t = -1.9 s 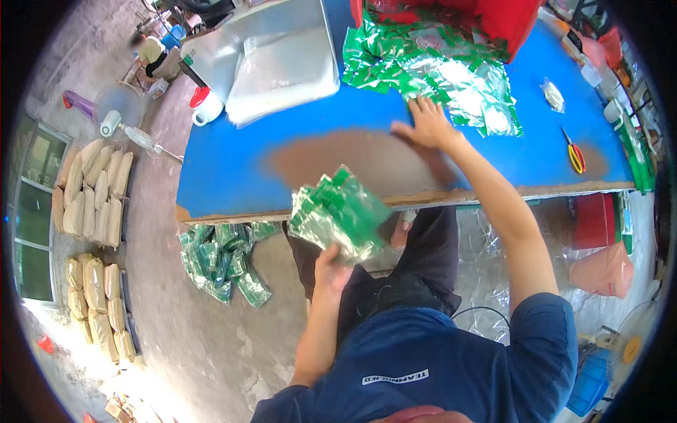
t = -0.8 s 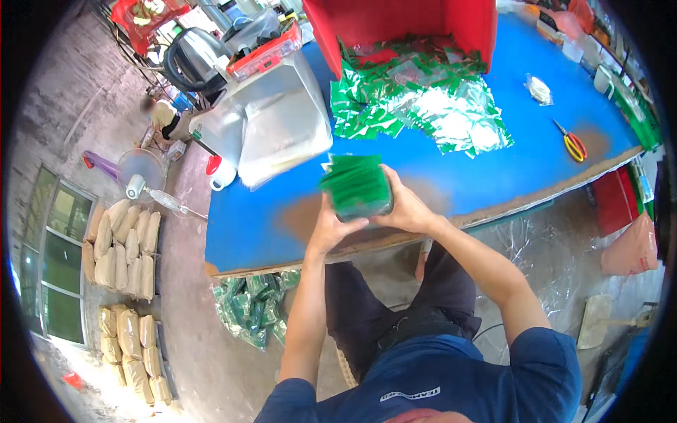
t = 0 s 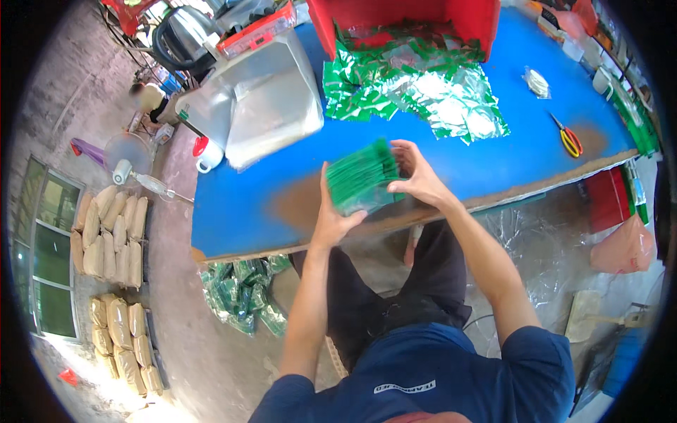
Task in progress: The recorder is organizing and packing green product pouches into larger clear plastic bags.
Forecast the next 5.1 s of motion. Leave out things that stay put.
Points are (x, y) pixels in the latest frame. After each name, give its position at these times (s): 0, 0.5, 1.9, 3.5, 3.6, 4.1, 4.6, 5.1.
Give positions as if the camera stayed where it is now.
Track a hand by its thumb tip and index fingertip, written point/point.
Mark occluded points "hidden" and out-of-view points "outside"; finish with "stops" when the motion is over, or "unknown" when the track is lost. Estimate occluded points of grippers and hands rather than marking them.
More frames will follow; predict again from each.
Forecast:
stack of green pouches: (363, 178) (368, 184) (428, 185) (342, 181) (354, 179) (409, 184) (417, 196) (439, 196)
large clear plastic bag: hidden hidden (280, 120) (362, 195) (362, 193) (398, 195) (407, 198) (426, 200)
large clear plastic bag: hidden hidden hidden hidden hidden (330, 189) (265, 129) (274, 118)
left hand: (366, 211)/(326, 163) (372, 216)/(349, 177) (275, 126)/(271, 132) (395, 212)/(389, 213) (340, 210)/(341, 210) (293, 175)/(288, 171) (242, 100)/(239, 100) (267, 127)/(253, 114)
right hand: (385, 188)/(389, 143) (381, 204)/(386, 154) (450, 162)/(431, 164) (344, 181)/(334, 178) (350, 166)/(345, 169) (411, 159)/(406, 164) (423, 174)/(424, 170) (447, 180)/(445, 176)

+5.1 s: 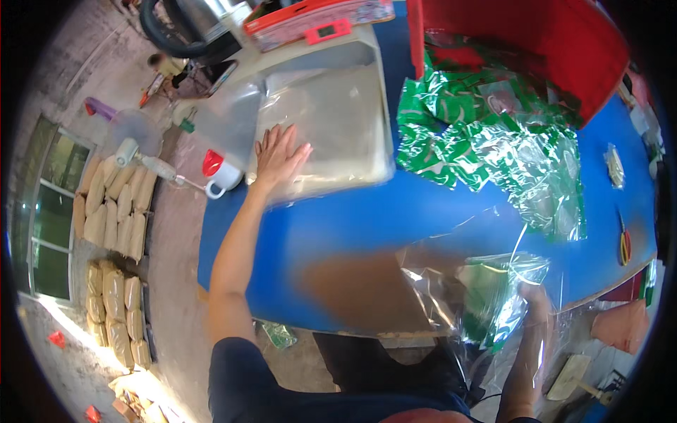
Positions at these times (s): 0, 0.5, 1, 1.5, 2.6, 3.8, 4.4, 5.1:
stack of green pouches: (499, 296) (480, 306) (442, 321) (457, 291) (430, 271) (410, 250) (380, 271) (293, 262)
large clear plastic bag: (484, 296) (475, 318) (448, 331) (465, 302) (458, 287) (429, 282) (398, 307) (314, 298)
large clear plastic bag: (319, 132) (319, 132) (322, 147) stops
left hand: (309, 144)/(292, 121) (312, 138)/(296, 116) (528, 297)/(528, 280) (464, 300)/(415, 271) (368, 283)/(382, 270) (428, 255)/(431, 217) (375, 307)/(378, 272) (383, 343)/(389, 351)
right hand: (516, 290)/(510, 269) (497, 295)/(493, 274) (451, 316)/(455, 285) (465, 281)/(451, 261) (453, 271)/(414, 269) (474, 369)/(462, 350) (519, 184)/(536, 154) (475, 289)/(489, 256)

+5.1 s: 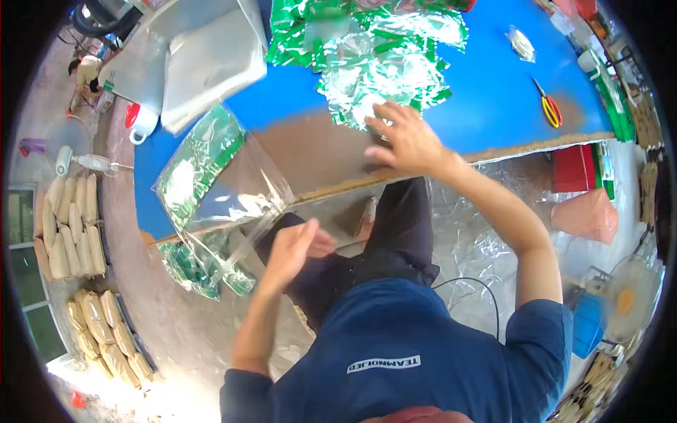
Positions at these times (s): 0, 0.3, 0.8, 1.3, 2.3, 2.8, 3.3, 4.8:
stack of green pouches: hidden (341, 191) (333, 178) (336, 178) (323, 186) (327, 186) (330, 192) (311, 193)
left hand: (295, 213)/(308, 226) (339, 200)/(342, 194) (338, 197)/(345, 192) (333, 202)/(335, 194) (325, 206)/(326, 192) (328, 212)/(328, 196) (334, 218)/(331, 201) (322, 220)/(319, 199)
right hand: (372, 142)/(375, 108) (341, 170)/(338, 165) (360, 168)/(358, 160) (365, 114)/(365, 102) (369, 106)/(381, 92) (380, 126)/(388, 99) (363, 135)/(381, 105) (363, 181)/(348, 165)

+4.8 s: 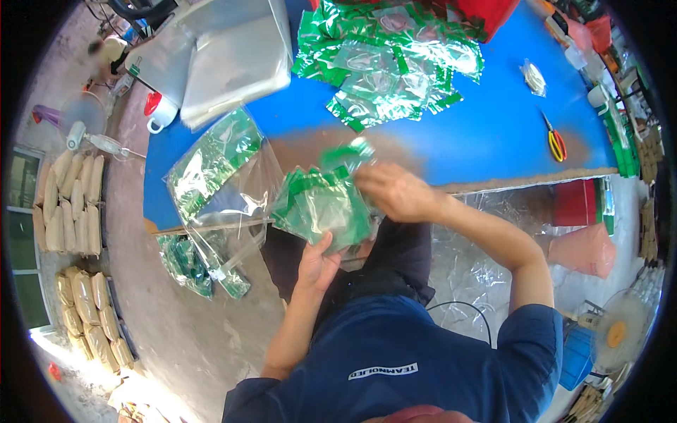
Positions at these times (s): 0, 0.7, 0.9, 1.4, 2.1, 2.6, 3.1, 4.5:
stack of green pouches: (320, 206) (319, 212) (322, 218) (332, 208) (329, 207) (330, 208) (328, 215) (333, 214)
left hand: (328, 233)/(327, 213) (327, 239)/(327, 218) (328, 251)/(328, 227) (337, 239)/(338, 220) (331, 240)/(333, 221) (339, 238)/(338, 218) (331, 238)/(334, 218) (340, 245)/(337, 220)
right hand: (372, 200)/(359, 183) (359, 142)/(354, 119) (359, 181)/(357, 157) (384, 194)/(368, 177) (379, 153)/(364, 140) (378, 202)/(370, 197) (420, 142)/(423, 124) (361, 112)/(368, 86)

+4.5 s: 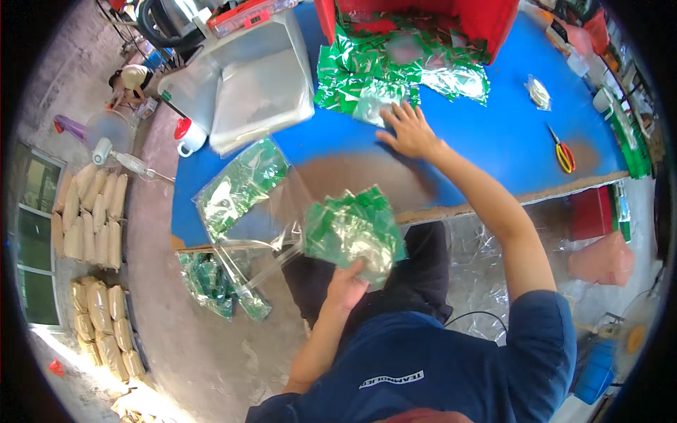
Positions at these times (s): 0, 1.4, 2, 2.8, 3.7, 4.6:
stack of green pouches: (353, 233) (348, 242) (352, 239) (338, 282) (348, 163) (383, 169)
green pouch: hidden (368, 126) (384, 100) (336, 191) hidden hidden
left hand: (360, 262)/(357, 239) (351, 270)/(349, 246) (359, 267)/(356, 241) (335, 319)/(337, 285) (355, 194)/(349, 169) (384, 205)/(369, 165)
right hand: (379, 135)/(384, 110) (362, 119)/(354, 91) (379, 65)/(393, 51) (356, 206)/(367, 194) (407, 192)/(408, 137) (392, 193)/(403, 141)

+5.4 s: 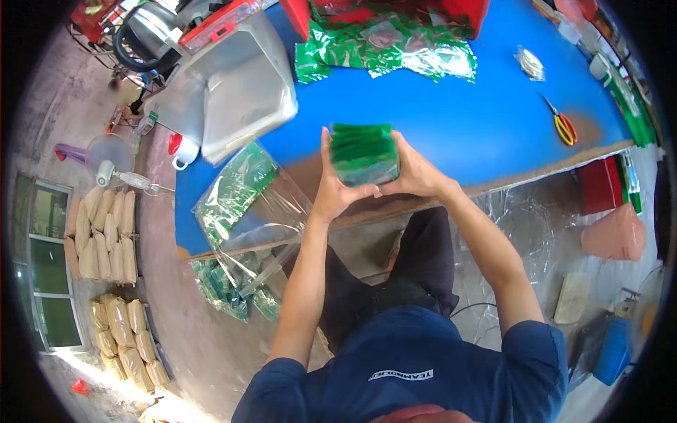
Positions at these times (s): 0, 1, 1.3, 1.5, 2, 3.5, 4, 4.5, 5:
stack of green pouches: (364, 154) (362, 161) (364, 168) (365, 171) (341, 162) (358, 174) (371, 245) (353, 247) (330, 247)
green pouch with clear front: (311, 63) (311, 63) (311, 63) (311, 63) (311, 63) (311, 63) (315, 75) (366, 109) (342, 200)
left hand: (378, 193)/(330, 131) (378, 196)/(364, 159) (377, 198)/(361, 163) (375, 197)/(356, 161) (361, 187)/(334, 155) (368, 201)/(342, 169) (351, 275)/(369, 240) (334, 277)/(356, 252) (328, 272)/(338, 248)
right hand: (378, 187)/(383, 131) (380, 199)/(380, 148) (370, 138)/(365, 121) (379, 142)/(372, 136) (332, 83)/(342, 78) (351, 136)/(355, 116) (324, 61)/(320, 59) (378, 109)/(392, 100) (380, 231)/(358, 215)

